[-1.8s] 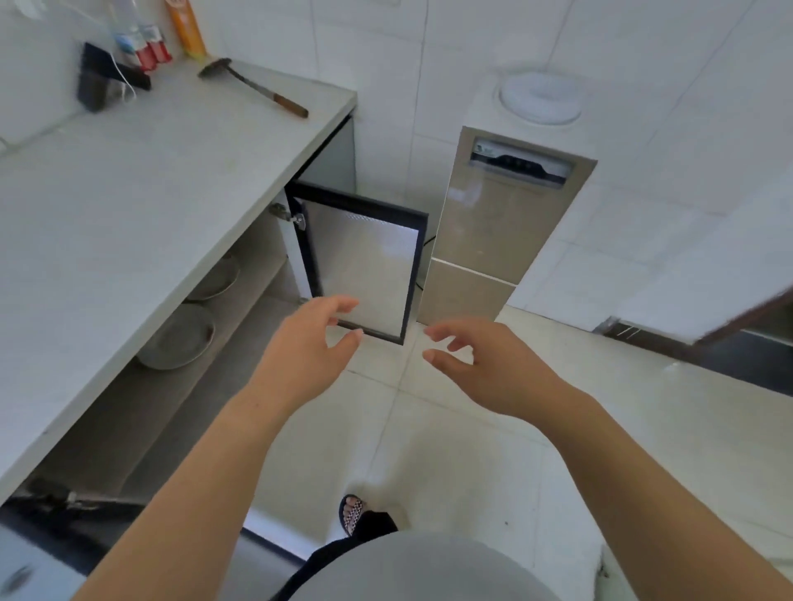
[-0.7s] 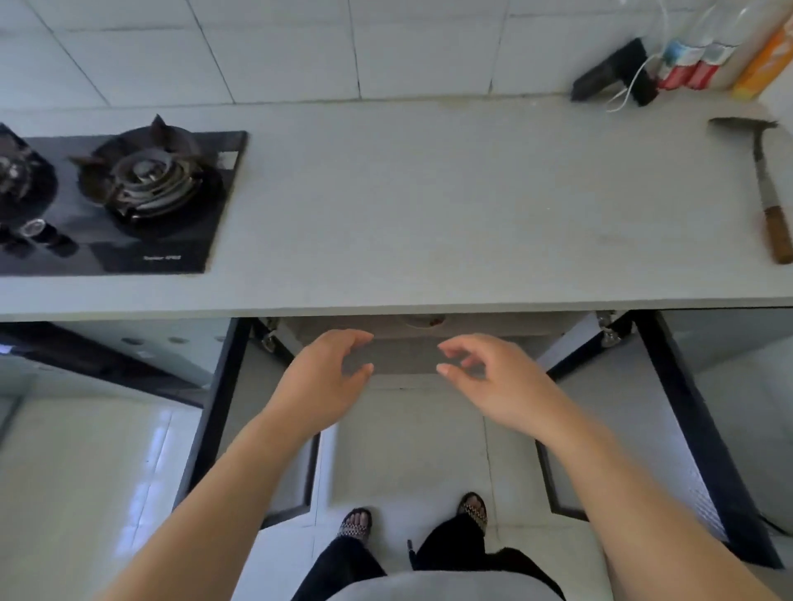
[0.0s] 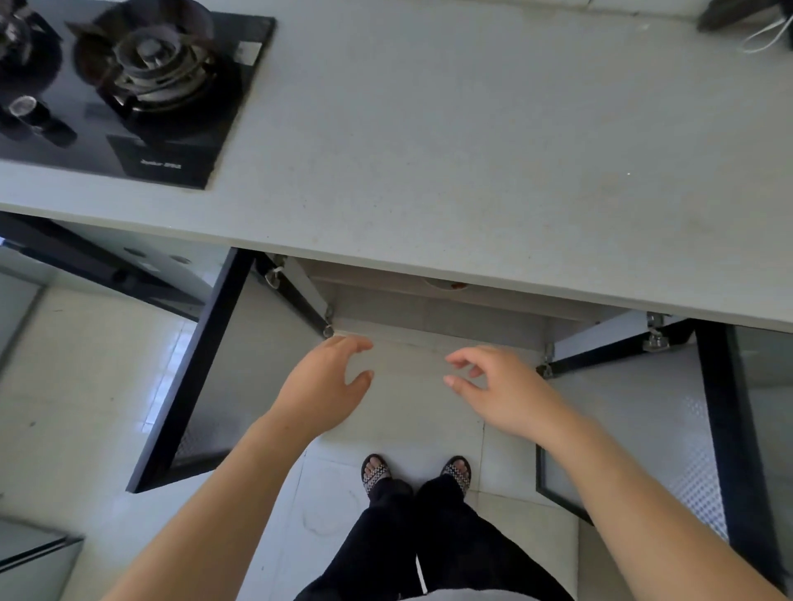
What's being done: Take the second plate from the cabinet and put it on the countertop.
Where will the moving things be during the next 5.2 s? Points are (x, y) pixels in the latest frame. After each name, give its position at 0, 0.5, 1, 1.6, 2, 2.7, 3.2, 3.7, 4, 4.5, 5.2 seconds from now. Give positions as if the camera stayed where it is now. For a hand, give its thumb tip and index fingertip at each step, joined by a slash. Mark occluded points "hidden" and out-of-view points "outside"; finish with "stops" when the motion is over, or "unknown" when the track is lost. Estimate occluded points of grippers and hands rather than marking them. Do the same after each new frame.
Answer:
round white plate with orange fruit print: (446, 284) (446, 284) (446, 284) (446, 284) (444, 281) (454, 299) (459, 295) (456, 306) (453, 310) (439, 329) (390, 351)
left hand: (372, 363)/(373, 333) (396, 324)/(396, 305) (418, 300)/(416, 280) (410, 292)/(408, 273) (411, 290)/(410, 270) (418, 285)/(412, 270) (429, 290)/(425, 277) (427, 299)/(426, 287) (426, 304)/(420, 287) (410, 323)/(403, 306) (367, 353)/(355, 335)
right hand: (443, 374)/(441, 355) (439, 334)/(440, 321) (455, 306)/(456, 293) (447, 291)/(452, 277) (444, 291)/(447, 288) (453, 310)/(455, 306) (466, 309)/(469, 300) (480, 299)/(489, 290) (476, 305)/(483, 292) (465, 323)/(471, 306) (421, 341)/(424, 320)

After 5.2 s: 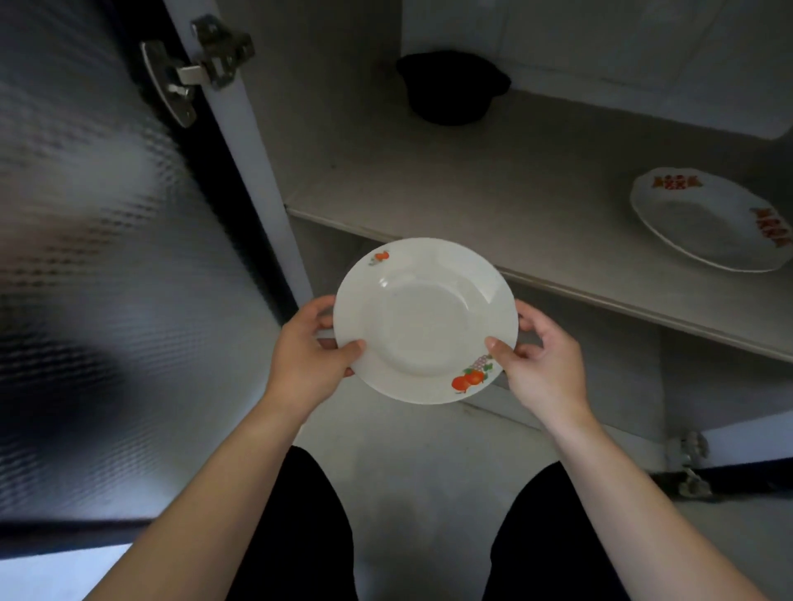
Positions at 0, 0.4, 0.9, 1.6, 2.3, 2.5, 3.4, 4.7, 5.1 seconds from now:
round white plate with orange fruit print: (425, 320) (360, 319) hidden hidden hidden hidden hidden hidden hidden
left hand: (362, 344)/(346, 302) (292, 361)/(262, 309) unknown
right hand: (488, 341)/(502, 296) (435, 336)/(442, 288) unknown

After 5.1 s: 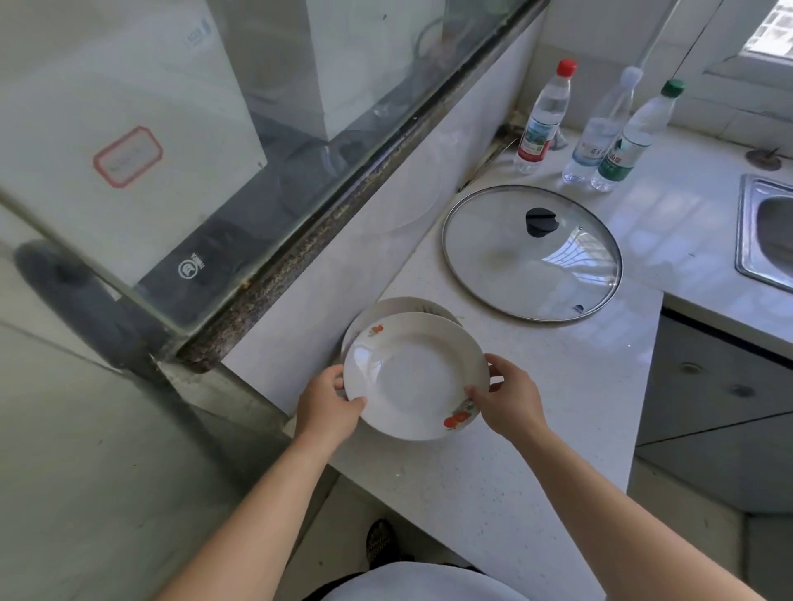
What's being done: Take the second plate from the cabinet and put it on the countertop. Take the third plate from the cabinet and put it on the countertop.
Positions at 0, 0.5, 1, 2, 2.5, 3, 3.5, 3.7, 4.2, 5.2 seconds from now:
round white plate with orange fruit print: (416, 375) (413, 375) (408, 365) (409, 359) (409, 359) hidden hidden hidden hidden hidden
left hand: (365, 397)/(354, 368) (362, 395)/(345, 364) (361, 386)/(348, 355) (412, 373)/(396, 332) (712, 581)/(710, 525) unknown
right hand: (474, 386)/(473, 359) (466, 384)/(474, 355) (460, 376)/(474, 342) (496, 396)/(515, 377) outside unknown

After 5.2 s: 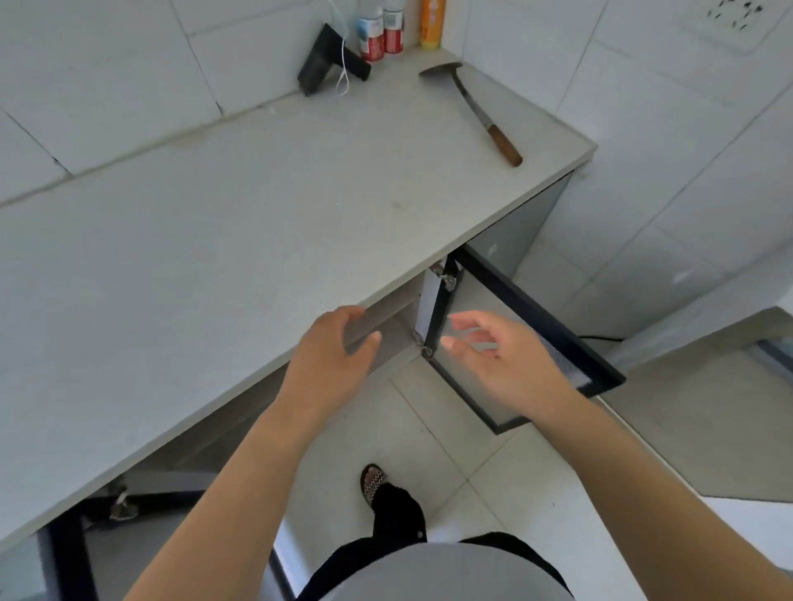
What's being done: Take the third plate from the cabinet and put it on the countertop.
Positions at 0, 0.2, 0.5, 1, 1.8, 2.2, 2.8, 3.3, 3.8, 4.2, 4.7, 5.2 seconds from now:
scalloped white plate with red characters: (338, 292) (338, 292) (338, 292) (338, 292) (338, 292) (338, 292) (349, 293) (366, 304) (363, 304) (361, 309) (361, 320) (363, 322)
left hand: (378, 327)/(364, 300) (371, 290)/(360, 267) (382, 300)/(369, 282) (406, 330)/(394, 318) (352, 338)/(334, 324) (354, 339)/(332, 324) (354, 338)/(333, 322) (337, 324)/(325, 316) (345, 323)/(336, 313) (345, 330)/(336, 319) (343, 339)/(334, 327) (342, 339)/(328, 325)
right hand: (443, 336)/(444, 313) (421, 293)/(422, 274) (411, 292)/(408, 279) (417, 313)/(415, 305) (380, 316)/(379, 307) (361, 308)/(358, 297) (369, 311)/(369, 309) (383, 324)/(382, 319) (383, 325)/(382, 320) (385, 321)/(383, 312) (378, 309)/(382, 300) (386, 315)/(386, 303)

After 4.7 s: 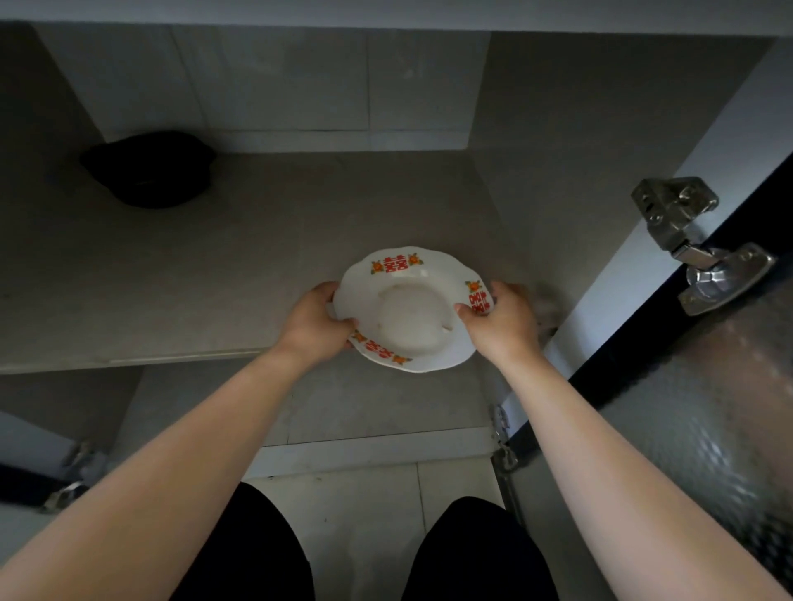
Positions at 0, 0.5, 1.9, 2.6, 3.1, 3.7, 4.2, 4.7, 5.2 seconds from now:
right hand: (456, 304)/(472, 293) (467, 322)/(478, 300) unknown

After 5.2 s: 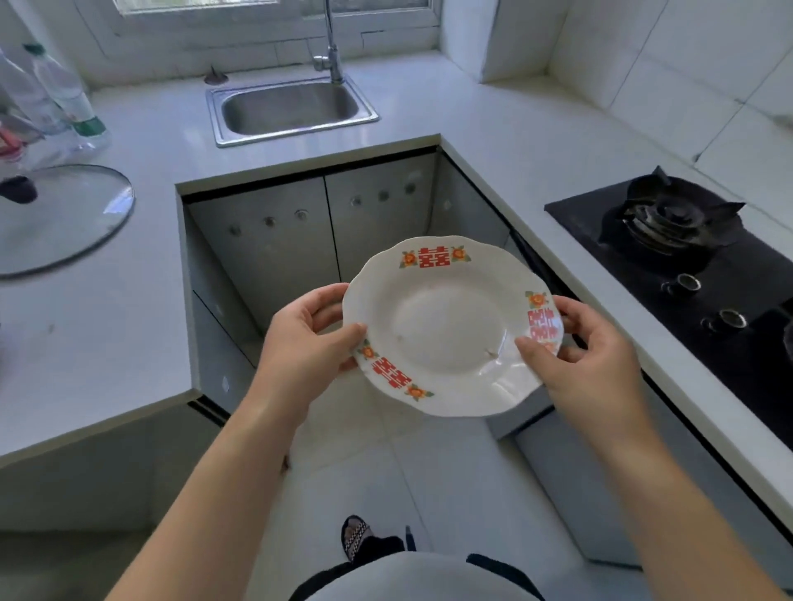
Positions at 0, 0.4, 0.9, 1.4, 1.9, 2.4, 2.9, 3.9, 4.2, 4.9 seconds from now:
scalloped white plate with red characters: (451, 326) (360, 227) (273, 121) (130, 134) outside outside outside outside outside outside
left hand: (360, 327)/(361, 288) (292, 230)/(288, 202) (222, 137)/(208, 118) (76, 165)/(49, 137) outside outside outside outside outside outside
right hand: (518, 339)/(539, 298) (414, 234)/(425, 204) (310, 116)/(312, 92) (168, 118)/(159, 96) (13, 163)/outside outside outside outside outside outside

